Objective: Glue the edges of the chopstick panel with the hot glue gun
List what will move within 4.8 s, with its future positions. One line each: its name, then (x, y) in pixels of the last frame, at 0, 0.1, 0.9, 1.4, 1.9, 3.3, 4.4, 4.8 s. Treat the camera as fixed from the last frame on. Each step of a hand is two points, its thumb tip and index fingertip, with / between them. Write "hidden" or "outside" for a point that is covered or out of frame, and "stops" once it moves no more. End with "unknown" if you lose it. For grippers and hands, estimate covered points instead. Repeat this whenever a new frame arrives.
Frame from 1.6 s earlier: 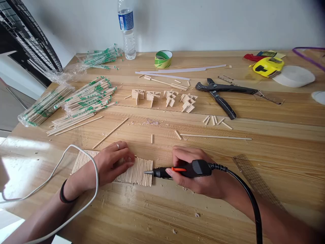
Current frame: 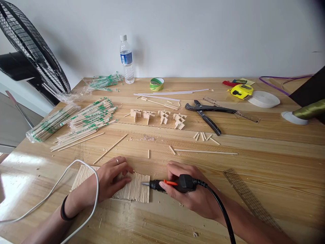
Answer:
black hot glue gun with orange trigger: (172, 184) (172, 183) (169, 194) (170, 190) (169, 189) (173, 186) (175, 177) (174, 178)
chopstick panel: (111, 184) (111, 184) (111, 183) (111, 183) (109, 187) (116, 176) stops
left hand: (130, 177)/(132, 175) (130, 177)/(133, 175) (130, 177)/(132, 174) (129, 204)/(135, 172) (126, 198)/(137, 172) (138, 188)/(143, 166) (141, 189)/(142, 167) (141, 189)/(142, 166)
right hand: (161, 180)/(177, 187) (161, 181)/(177, 187) (160, 192)/(182, 193) (161, 188)/(181, 191) (161, 189)/(184, 190) (164, 184)/(185, 186) (165, 173)/(181, 180) (165, 174)/(182, 181)

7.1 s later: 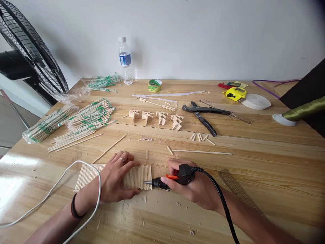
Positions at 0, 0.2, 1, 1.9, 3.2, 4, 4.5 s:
left hand: (139, 189)/(141, 166) (139, 190)/(141, 167) (139, 190)/(141, 167) (140, 190)/(140, 167) (139, 190)/(141, 166) (139, 189)/(141, 166) (138, 188)/(140, 157)

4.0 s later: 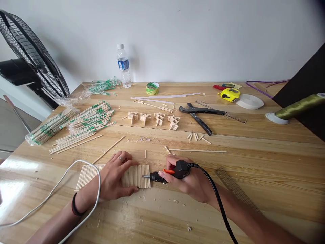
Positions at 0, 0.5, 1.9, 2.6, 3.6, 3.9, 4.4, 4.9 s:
black hot glue gun with orange trigger: (169, 174) (169, 173) (169, 175) (169, 175) (195, 198) (184, 208) (154, 191) (159, 188)
chopstick panel: (114, 177) (114, 176) (114, 177) (112, 181) (105, 200) (108, 197) (103, 201) (116, 194)
left hand: (138, 187)/(139, 166) (137, 187)/(139, 157) (138, 187)/(136, 167) (134, 194)/(137, 165) (127, 178)/(126, 168) (126, 174)/(129, 167) (119, 175)/(114, 171) (119, 172)/(119, 167)
right hand: (161, 170)/(177, 177) (161, 169)/(177, 175) (161, 172)/(178, 178) (159, 172)/(173, 177) (174, 186)/(198, 200) (165, 198)/(186, 212) (144, 186)/(159, 196) (147, 181)/(160, 191)

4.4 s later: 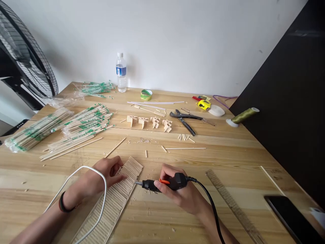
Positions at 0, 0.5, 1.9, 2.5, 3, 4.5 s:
chopstick panel: (112, 202) (126, 193) (129, 203) (130, 199) (129, 199) (129, 196)
left hand: (125, 176)/(119, 172) (127, 172)/(124, 167) (126, 178)/(128, 172) (126, 177)/(128, 176) (126, 178)/(127, 177) (124, 176)/(129, 174)

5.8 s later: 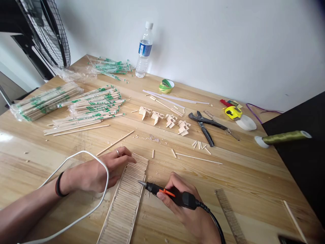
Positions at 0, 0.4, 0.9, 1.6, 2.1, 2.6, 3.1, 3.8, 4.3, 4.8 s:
black hot glue gun with orange trigger: (170, 195) (203, 193) (226, 187) (195, 195) (178, 191) (170, 203) (165, 208) (166, 213) (165, 214) (164, 215)
chopstick panel: (126, 199) (128, 206) (152, 208) (125, 172) (129, 178) (131, 179) (132, 177) (133, 177) (130, 176) (130, 176)
left hand: (118, 173)/(138, 164) (115, 179)/(153, 168) (123, 188)/(143, 173) (111, 188)/(110, 170) (121, 192)/(119, 182) (121, 180)/(136, 173) (121, 181)/(135, 175) (124, 180)/(135, 175) (120, 175)/(136, 174) (127, 169)/(131, 173)
right hand: (158, 189)/(170, 197) (209, 182)/(199, 192) (244, 175)/(216, 179) (185, 189)/(187, 187) (167, 193)/(174, 189) (160, 204)/(168, 202) (157, 205)/(164, 207) (159, 208)/(163, 212) (158, 209)/(163, 214) (159, 211)/(162, 216)

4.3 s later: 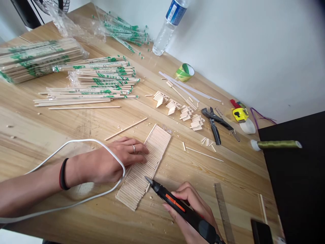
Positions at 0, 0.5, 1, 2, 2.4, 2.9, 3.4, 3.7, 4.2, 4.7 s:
left hand: (132, 165)/(150, 165) (141, 159)/(145, 163) (141, 158)/(144, 161) (142, 160)/(149, 161) (140, 159)/(140, 165) (140, 161)/(136, 168) (140, 157)/(141, 165) (142, 158)/(140, 167) (142, 157)/(140, 166) (141, 162)/(136, 164)
right hand: (169, 199)/(175, 205) (169, 201)/(174, 207) (167, 202)/(171, 205) (168, 200)/(179, 198) (170, 200)/(178, 203) (171, 199)/(179, 207) (169, 199)/(176, 206) (172, 200)/(179, 210) (168, 204)/(175, 210) (166, 201)/(174, 204)

